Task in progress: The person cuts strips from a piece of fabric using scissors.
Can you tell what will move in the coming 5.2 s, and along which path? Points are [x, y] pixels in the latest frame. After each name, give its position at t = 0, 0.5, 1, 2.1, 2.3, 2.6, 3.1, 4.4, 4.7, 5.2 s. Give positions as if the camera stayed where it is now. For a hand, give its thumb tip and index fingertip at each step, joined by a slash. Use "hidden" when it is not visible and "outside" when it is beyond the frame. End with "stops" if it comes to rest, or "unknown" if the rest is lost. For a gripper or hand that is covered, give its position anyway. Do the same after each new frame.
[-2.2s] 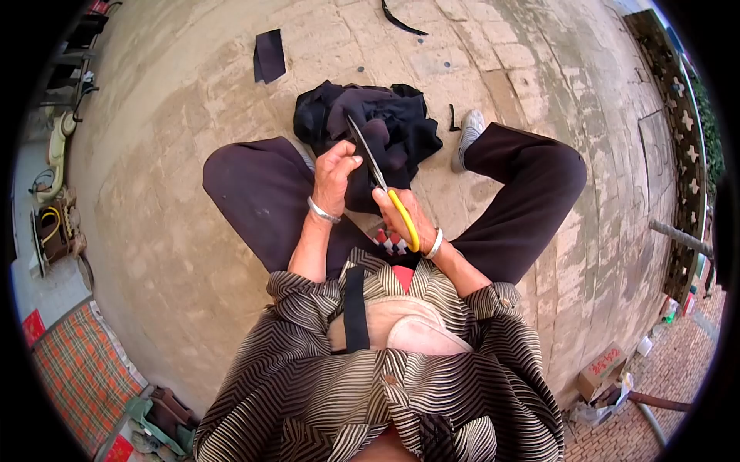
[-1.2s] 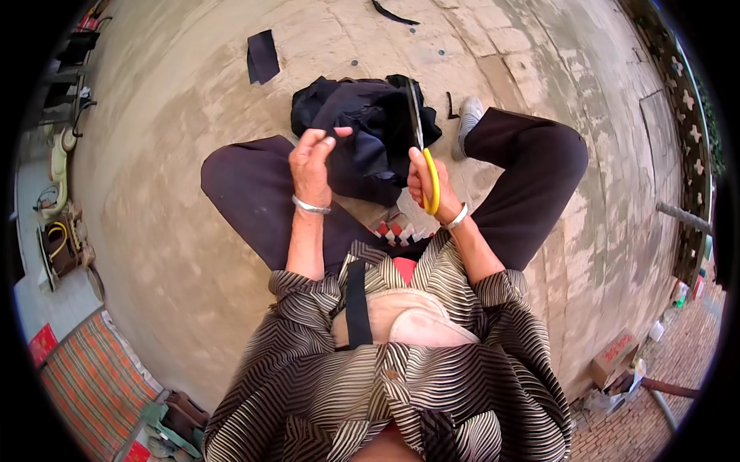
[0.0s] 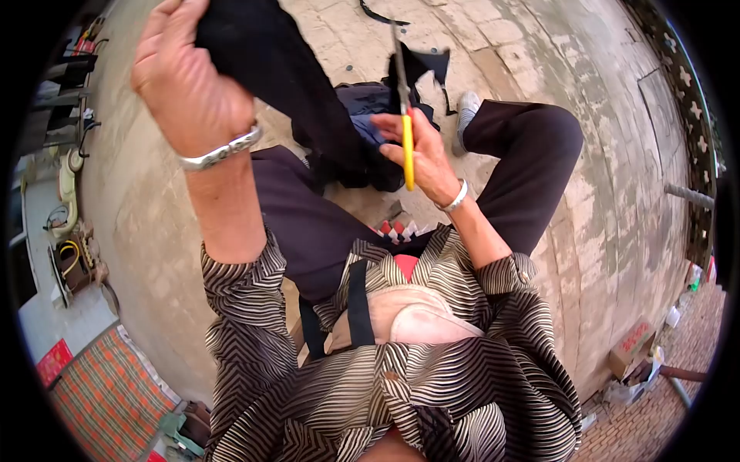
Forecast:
scissors with yellow and red handles: [406, 114] [406, 58] [383, 29] [404, 160] [407, 163] [422, 179] [427, 177] [406, 143] [411, 128] [467, 100]
large dark fabric garment: [324, 115] [358, 130] [348, 116] [355, 128] [355, 129] [361, 128] [357, 126] [352, 121] stops
long dark fabric strip: hidden hidden hidden hidden hidden hidden hidden [347, 172] [376, 151] [403, 153]
left hand: outside [309, 91]/[317, 93] [367, 130]/[341, 103] [290, 125]/[303, 139] [290, 118]/[305, 123] [297, 117]/[319, 117] [305, 117]/[336, 129] [334, 127]/[361, 130] [375, 158]/[363, 146] [378, 167]/[378, 153]
right hand: [380, 148]/[388, 125] [372, 98]/[390, 88] [340, 65]/[360, 60] [396, 172]/[418, 187] [403, 170]/[418, 198] [418, 188]/[426, 214] [415, 195]/[444, 190] [387, 163]/[406, 148] [392, 145]/[399, 144] [429, 111]/[445, 105]

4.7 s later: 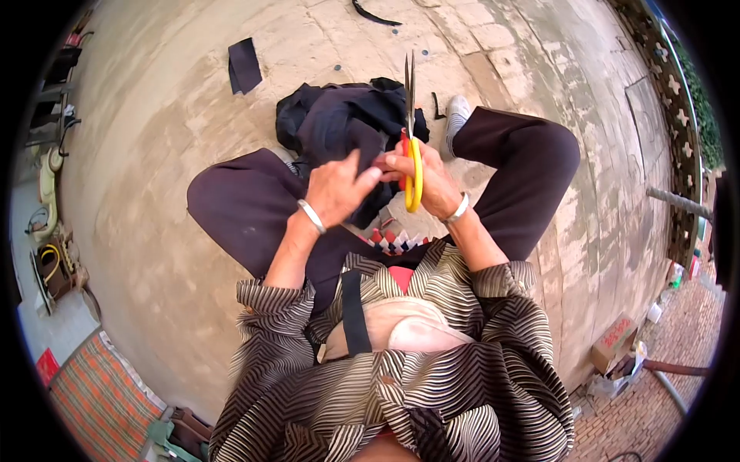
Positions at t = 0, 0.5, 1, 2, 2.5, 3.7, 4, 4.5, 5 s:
scissors with yellow and red handles: [412, 140] [471, 114] [504, 115] [535, 122] [398, 160] [612, 139] [616, 147] [616, 149] [612, 136]
long dark fabric strip: [364, 156] [392, 158] [388, 162] [406, 147] [380, 160] [205, 63] stops
left hand: [373, 170]/[358, 155] [375, 178]/[375, 164] [356, 179]/[359, 165] [324, 180]/[331, 160] [346, 162]/[357, 165] [345, 142]/[339, 136] [368, 159]/[370, 146] [368, 142]/[376, 131] [377, 168]/[383, 155]
right hand: [392, 157]/[397, 156] [432, 123]/[447, 117] [466, 116]/[483, 114] [499, 117]/[514, 118] [373, 176]/[387, 167] [594, 123]/[589, 123] [604, 128]/[598, 130] [612, 136]/[605, 137] [599, 118]/[594, 124]

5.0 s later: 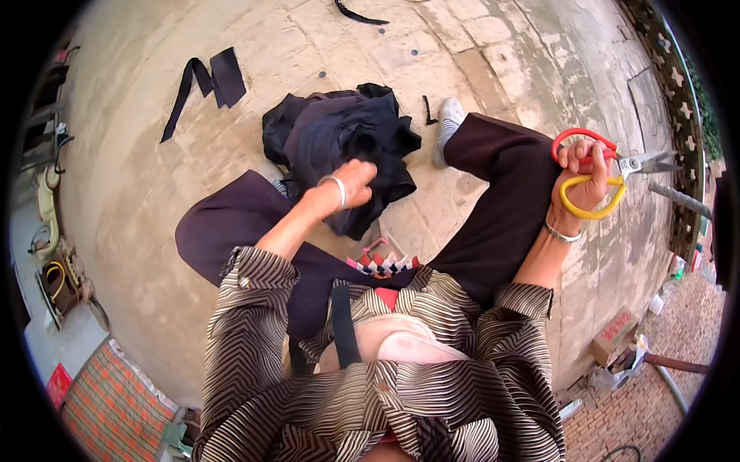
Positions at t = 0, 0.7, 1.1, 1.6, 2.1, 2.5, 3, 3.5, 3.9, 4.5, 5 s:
scissors with yellow and red handles: [613, 169] [400, 181] [425, 177] [483, 194] [526, 153] [580, 142] [476, 112] [326, 102] [405, 75] [434, 113] [415, 149]
large dark fabric garment: [341, 144] [327, 170] [327, 163] [356, 172] [354, 159] [331, 148] [302, 160] [293, 154] [315, 156] [309, 158] [321, 168]
left hand: [363, 190]/[368, 176] [330, 177]/[332, 179] [365, 190]/[363, 184] [356, 167]/[344, 154] [254, 108]/[256, 98] [162, 120]/[173, 117] [196, 130]/[210, 137] [203, 154]/[217, 144] [250, 166]/[252, 162] [355, 169]/[341, 136] [318, 163]/[328, 157]
right hand: [600, 147]/[593, 152] [379, 209]/[394, 185] [404, 207]/[413, 189] [461, 246]/[442, 201] [487, 166]/[502, 161] [530, 141]/[549, 131] [456, 132]/[473, 126] [319, 133]/[336, 112] [384, 99]/[395, 90] [399, 153]/[407, 132] [409, 171]/[409, 153]

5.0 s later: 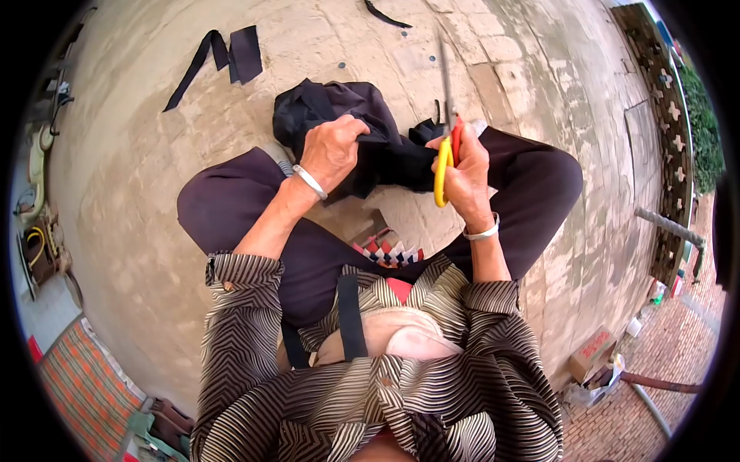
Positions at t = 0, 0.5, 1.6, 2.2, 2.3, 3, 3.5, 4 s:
scissors with yellow and red handles: [449, 136] [414, 135] [441, 128] [488, 125] [480, 125] [412, 192] [408, 208] [445, 152]
left hand: [350, 136]/[362, 132] [365, 178]/[363, 182] [319, 201]/[315, 200] [353, 151]/[352, 138] [342, 139]/[344, 132] [310, 122]/[310, 118] [316, 117]/[317, 116] [326, 118]/[326, 124]
right hand: [439, 157]/[443, 139] [430, 154]/[430, 140] [448, 143]/[449, 127] [468, 142]/[474, 134] [464, 143]/[467, 138] [433, 198]/[425, 187] [419, 217]/[416, 202] [438, 166]/[439, 158]

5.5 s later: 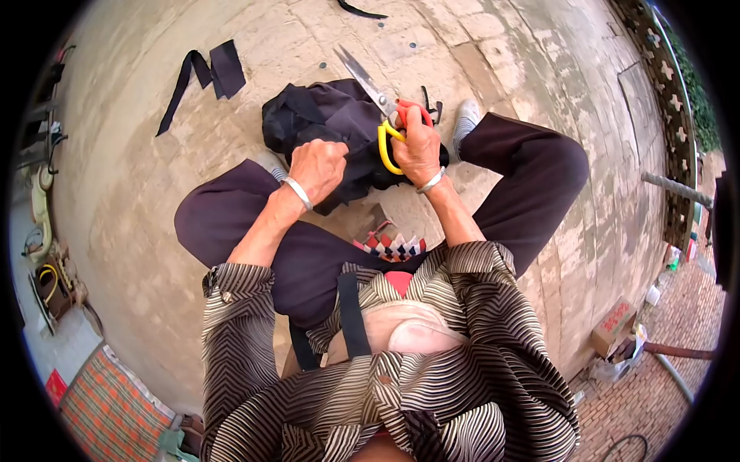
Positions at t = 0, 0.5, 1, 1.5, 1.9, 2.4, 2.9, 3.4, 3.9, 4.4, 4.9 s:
scissors with yellow and red handles: [391, 115] [391, 124] [459, 97] [472, 95] [467, 94] [455, 97] [451, 99] [385, 127] [367, 120] [378, 113] [440, 92]
large dark fabric garment: [341, 136] [338, 135] [353, 141] [362, 143] [364, 144] [365, 143] [362, 142] [349, 136] [333, 144] [328, 135] [347, 145]
left hand: [337, 157]/[338, 157] [364, 190]/[360, 193] [322, 158]/[324, 162] [334, 149]/[339, 146] [349, 128]/[364, 127] [354, 145]/[354, 149] [354, 142]/[358, 141] [353, 146]/[358, 152] [346, 147]/[350, 151] [358, 155]/[360, 164] [337, 130]/[356, 127]
right hand: [399, 129]/[401, 116] [405, 136]/[404, 119] [441, 118]/[446, 113] [449, 118]/[456, 98] [442, 121]/[447, 99] [436, 125]/[440, 116] [433, 126]/[435, 114] [386, 143]/[379, 114] [363, 140]/[376, 127] [382, 136]/[389, 130] [415, 118]/[423, 114]

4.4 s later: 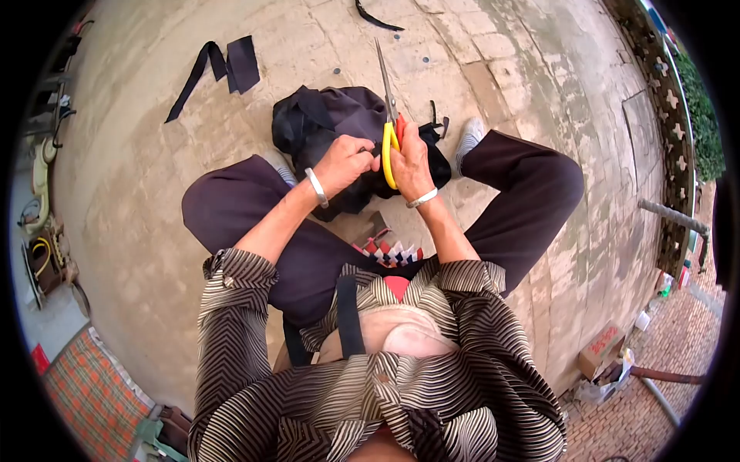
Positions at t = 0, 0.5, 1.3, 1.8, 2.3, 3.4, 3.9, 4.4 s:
scissors with yellow and red handles: [391, 122] [450, 108] [472, 110] [468, 109] [496, 130] [501, 101] [517, 98] [590, 105]
large dark fabric garment: [341, 139] [358, 150] [369, 148] [371, 142] [356, 155] [362, 156] [356, 144] [340, 138]
left hand: [368, 160]/[370, 170] [350, 135]/[369, 133] [348, 146]/[359, 138] [378, 171]/[375, 157] [397, 215]/[407, 196] [385, 258]/[398, 253] [258, 99]/[259, 88] [76, 139]/[77, 139]
right hand: [393, 145]/[400, 139] [425, 131]/[432, 128] [446, 126]/[453, 123] [449, 128]/[454, 123] [469, 133]/[477, 133] [486, 104]/[483, 105] [493, 101]/[503, 96] [568, 96]/[572, 95]

